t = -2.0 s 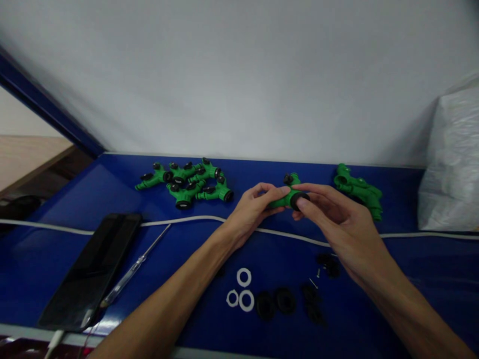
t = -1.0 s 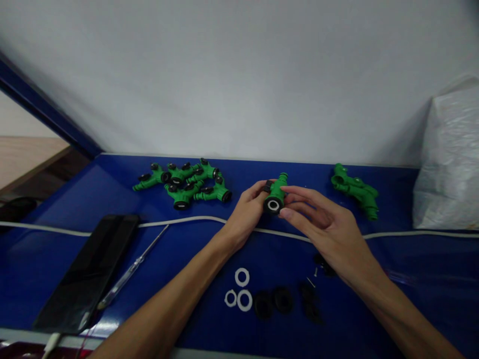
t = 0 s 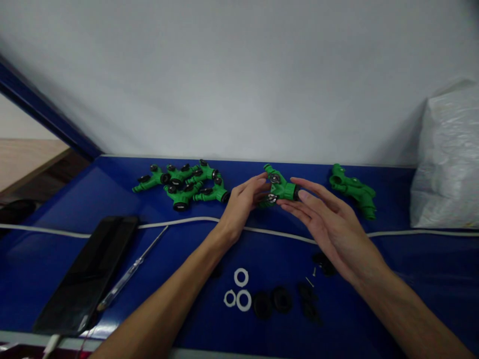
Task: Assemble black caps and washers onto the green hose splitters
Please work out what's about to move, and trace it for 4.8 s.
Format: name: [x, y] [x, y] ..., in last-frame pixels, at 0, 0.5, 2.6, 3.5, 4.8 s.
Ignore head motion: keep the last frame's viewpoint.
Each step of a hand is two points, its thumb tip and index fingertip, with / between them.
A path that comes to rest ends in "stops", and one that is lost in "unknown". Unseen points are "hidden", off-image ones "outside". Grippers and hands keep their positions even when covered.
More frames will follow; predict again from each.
green hose splitter with black caps: [279, 188] [276, 188] [235, 190] stops
green hose splitter body: [360, 194] [360, 194] [319, 196] [271, 191] [266, 199]
small black valve cap: [328, 267] [328, 267] [328, 267] [328, 267] [295, 212]
left hand: [266, 180]/[271, 175] [256, 173]/[270, 177] [270, 237]/[260, 201] [274, 183]/[270, 177] [278, 188]/[273, 180]
right hand: [300, 191]/[294, 182] [292, 196]/[291, 182] [308, 191]/[299, 185] [286, 224]/[286, 233] [300, 225]/[295, 210]

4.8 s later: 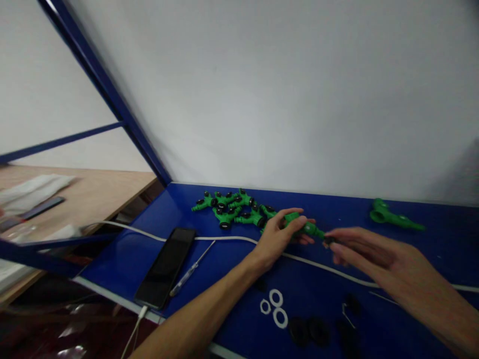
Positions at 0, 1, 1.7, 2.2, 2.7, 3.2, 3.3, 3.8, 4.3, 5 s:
small black valve cap: [329, 240] [323, 229] [321, 229] [322, 227] [322, 226] [319, 229] [321, 230] [322, 231] [320, 229] [323, 231]
left hand: [312, 218]/[307, 211] [307, 219]/[306, 214] [313, 228]/[313, 215] [316, 231]/[318, 217] [318, 229]/[317, 216] [316, 230]/[314, 218] [316, 233]/[315, 219] [319, 231]/[316, 221] [311, 227]/[314, 220] [313, 234]/[321, 223]
right hand: [334, 252]/[330, 240] [317, 237]/[321, 226] [317, 235]/[320, 228] [323, 229]/[324, 236] [324, 234]/[321, 244] [341, 252]/[315, 233] [338, 252]/[316, 233] [333, 248]/[312, 241] [321, 240]/[313, 241] [321, 235]/[324, 255]

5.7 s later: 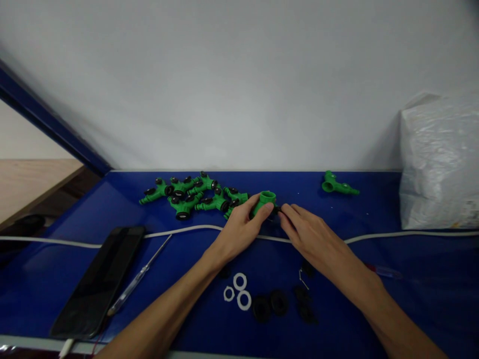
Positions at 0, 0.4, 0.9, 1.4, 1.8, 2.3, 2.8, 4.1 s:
green hose splitter body: [265, 204] [258, 200] [256, 196] [259, 197] [263, 204] [264, 207] [263, 207] [268, 213]
small black valve cap: [277, 209] [276, 206] [265, 199] [268, 200] [274, 208] [275, 209] [274, 211] [279, 215]
red-handled screwdriver: [374, 269] [374, 269] [374, 269] [374, 269] [374, 269] [374, 269] hidden [400, 280]
small silver screw: hidden hidden [270, 219] [273, 216] [277, 213] [282, 208] [276, 213] [281, 215]
left hand: [272, 205]/[275, 198] [275, 203]/[273, 193] [263, 195]/[265, 182] [265, 194]/[270, 186] [276, 207]/[272, 189] [273, 204]/[272, 195] [273, 205]/[273, 195] [277, 204]/[279, 208]
right hand: [280, 217]/[274, 216] [276, 214]/[277, 220] [273, 219]/[268, 224] [280, 222]/[277, 226] [289, 219]/[286, 221] [282, 211]/[285, 209] [276, 216]/[280, 218] [398, 299]/[390, 271]

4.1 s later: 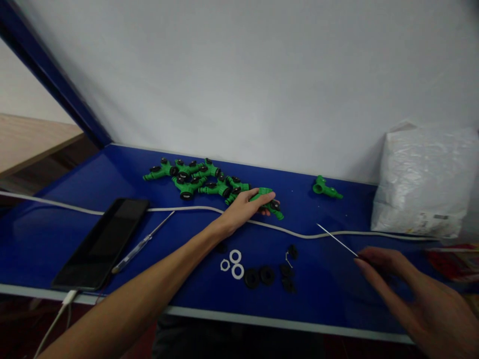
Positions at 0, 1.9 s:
green hose splitter body: [266, 201] [256, 201]
small black valve cap: [275, 204] [265, 203]
red-handled screwdriver: [362, 259] [298, 198]
small silver screw: [277, 204] [267, 203]
left hand: [276, 194]/[275, 199] [255, 179]/[266, 197]
right hand: [359, 270]/[356, 254] [309, 218]/[291, 207]

